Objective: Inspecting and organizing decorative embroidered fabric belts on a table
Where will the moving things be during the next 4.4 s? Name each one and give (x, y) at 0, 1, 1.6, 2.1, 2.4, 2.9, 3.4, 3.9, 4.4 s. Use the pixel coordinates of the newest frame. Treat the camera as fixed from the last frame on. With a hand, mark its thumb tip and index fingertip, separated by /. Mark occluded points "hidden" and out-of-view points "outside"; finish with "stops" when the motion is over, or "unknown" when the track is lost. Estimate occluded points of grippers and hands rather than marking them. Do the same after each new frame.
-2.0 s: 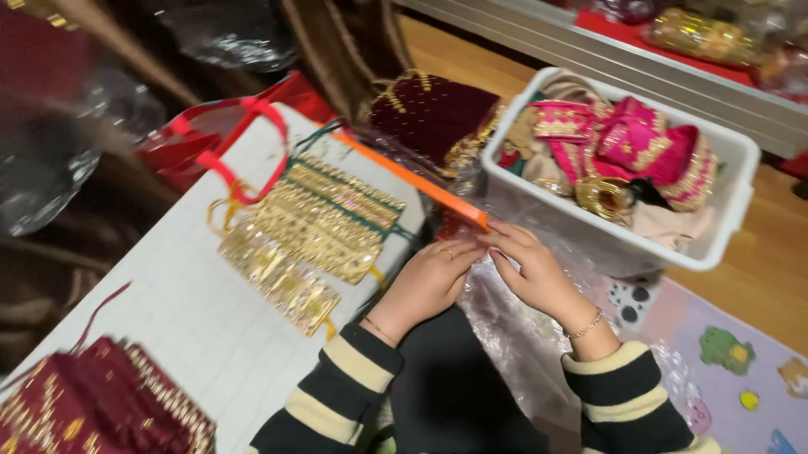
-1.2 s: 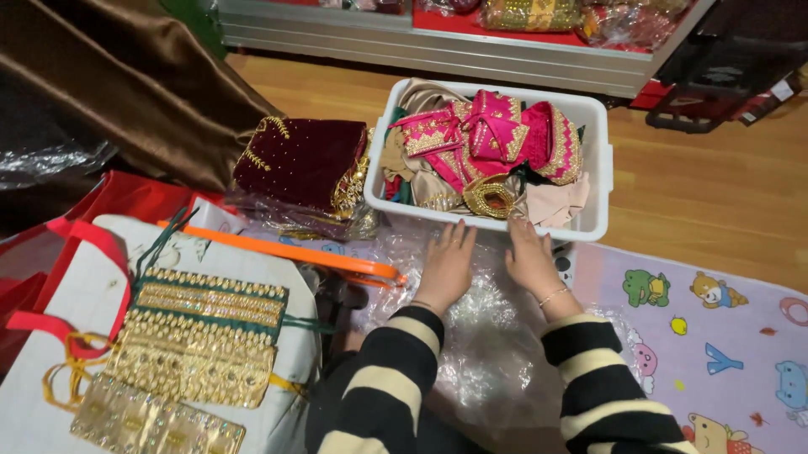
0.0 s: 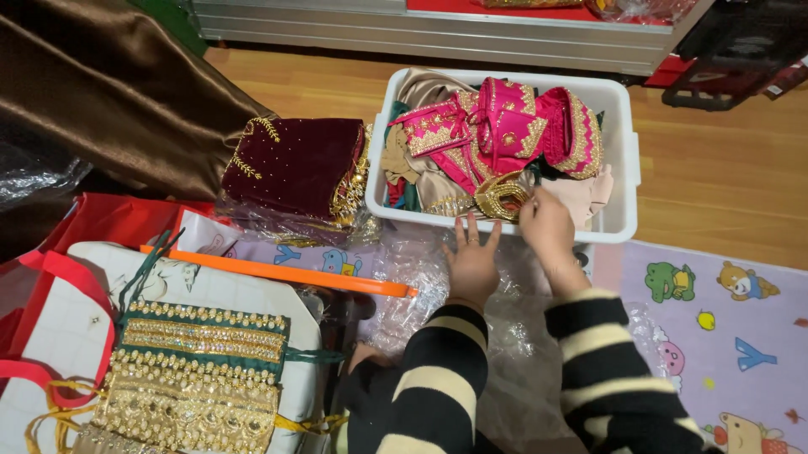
pink satin sash with gold zigzag embroidery: (571, 132) (575, 133) (596, 163) (524, 300) (396, 416) outside outside outside outside
left hand: (486, 264)/(498, 222) (488, 265)/(502, 224) (519, 244)/(511, 216) (481, 256)/(515, 241) (395, 346)/(398, 288) outside outside outside outside
right hand: (528, 204)/(529, 203) (575, 179)/(578, 170) (606, 201)/(619, 209) (526, 351)/(539, 340) (433, 446)/(428, 426) outside outside outside outside

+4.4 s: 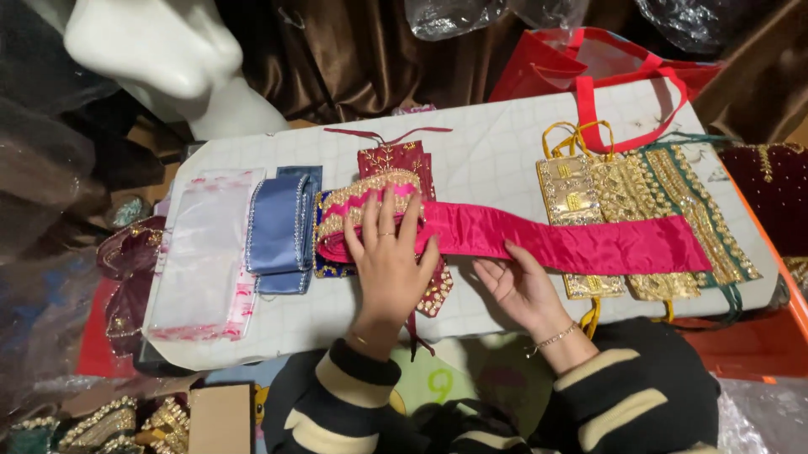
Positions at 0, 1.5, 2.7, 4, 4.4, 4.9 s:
pink satin sash with gold zigzag embroidery: (369, 212) (300, 226) (300, 228) (298, 220) (275, 206) (248, 218)
left hand: (431, 237)/(420, 193) (476, 264)/(496, 244) (330, 234)/(328, 198) (262, 242)/(250, 222) (248, 246)/(227, 210) (256, 248)/(218, 209)
right hand: (511, 245)/(501, 243) (518, 249)/(512, 250) (572, 256)/(585, 260) (335, 244)/(336, 189) (283, 217)/(291, 157) (222, 243)/(240, 141)

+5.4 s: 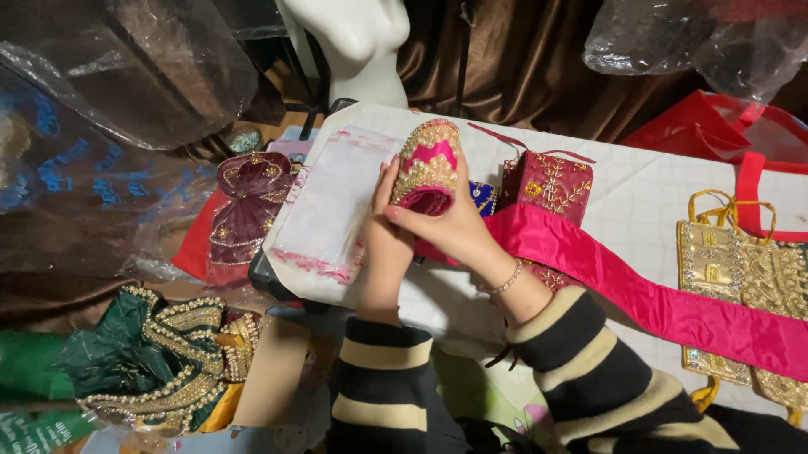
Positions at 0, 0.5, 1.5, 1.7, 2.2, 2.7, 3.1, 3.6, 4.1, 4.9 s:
pink satin sash with gold zigzag embroidery: (427, 168) (472, 173) (537, 237) (629, 262) (709, 298) (769, 312) (711, 306) (696, 296) (703, 322) (691, 306)
left hand: (416, 199)/(398, 156) (439, 237)/(403, 161) (556, 275)/(497, 173) (690, 339)/(607, 172) (669, 307)/(638, 248) (717, 293)/(662, 257) (689, 296)/(651, 264) (709, 308)/(670, 259) (691, 295)/(669, 256) (681, 305)/(645, 268)
right hand: (374, 217)/(446, 141) (462, 192)/(490, 167) (480, 290)/(596, 216) (569, 259)/(678, 240) (640, 316)/(688, 302) (746, 317)/(755, 313) (708, 321)/(704, 329) (614, 355)/(713, 293) (673, 352)/(752, 326) (724, 349)/(745, 310)

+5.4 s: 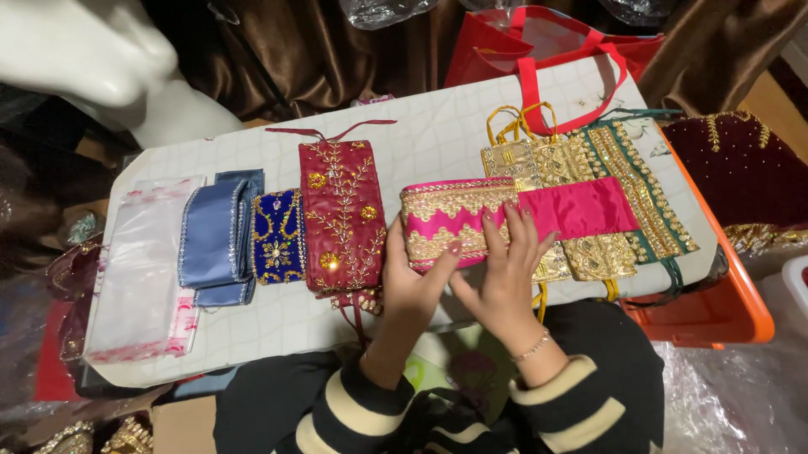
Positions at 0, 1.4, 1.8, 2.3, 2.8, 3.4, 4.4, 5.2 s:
pink satin sash with gold zigzag embroidery: (460, 222) (493, 239) (486, 237) (454, 251) (428, 228) (412, 223) (403, 221) (401, 209)
left hand: (475, 247)/(418, 206) (451, 257)/(456, 231) (435, 257)/(440, 239) (444, 287)/(428, 261) (414, 235)/(421, 243) (423, 266)/(397, 226) (388, 258)/(359, 217) (389, 256)/(358, 215)
right hand: (457, 265)/(484, 216) (543, 235)/(521, 209) (513, 222)/(532, 192) (491, 231)/(486, 215) (426, 204)/(425, 179) (418, 197)/(403, 175) (403, 207)/(398, 195) (411, 212)/(390, 184)

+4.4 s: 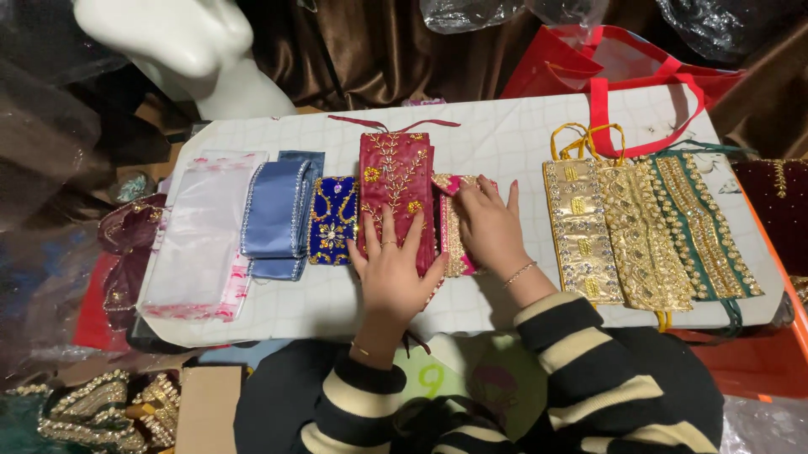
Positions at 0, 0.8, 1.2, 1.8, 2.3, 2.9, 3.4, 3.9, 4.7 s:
pink satin sash with gold zigzag embroidery: (454, 224) (457, 212) (474, 191) stops
left hand: (444, 260)/(422, 214) (451, 258)/(428, 212) (507, 270)/(515, 231) (693, 349)/(761, 323) (805, 453)/outside outside outside outside outside
right hand: (463, 211)/(459, 198) (471, 217)/(456, 186) (508, 253)/(495, 227) (709, 355)/(712, 331) outside outside outside outside outside

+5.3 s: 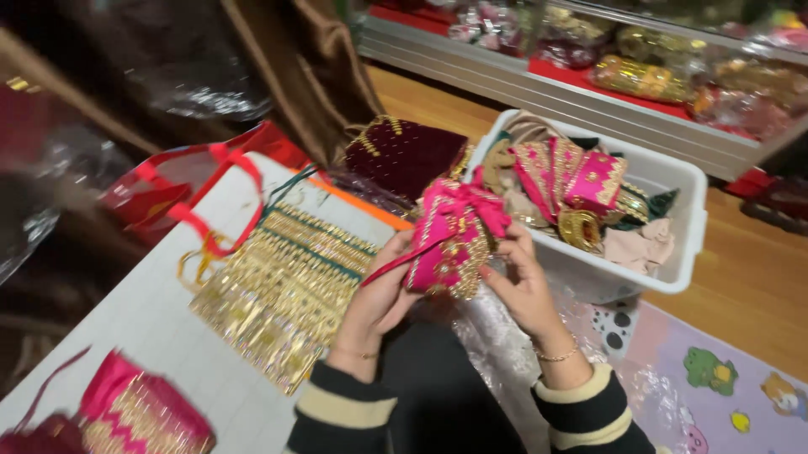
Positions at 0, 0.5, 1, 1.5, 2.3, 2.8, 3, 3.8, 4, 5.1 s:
pink belt bundle with gold flowers and ties: (453, 240) (241, 344) (206, 400) (192, 422) (202, 413) (231, 387) (232, 382) (170, 394) (188, 393) (217, 403)
left hand: (419, 247)/(425, 236) (214, 361)/(215, 353) (190, 415)/(179, 410) (146, 428)/(138, 410) (149, 423)/(130, 412) (111, 440)/(88, 418) (123, 446)/(122, 414) (152, 400)/(122, 388) (181, 401)/(130, 382) (178, 382)/(149, 375)
right hand: (477, 269)/(489, 265) (292, 342)/(275, 328) (208, 382)/(200, 357) (205, 389)/(200, 379) (226, 396)/(216, 389) (242, 352)/(233, 340) (243, 349)/(235, 334) (208, 389)/(206, 360) (221, 375)/(224, 347) (231, 388)/(241, 362)

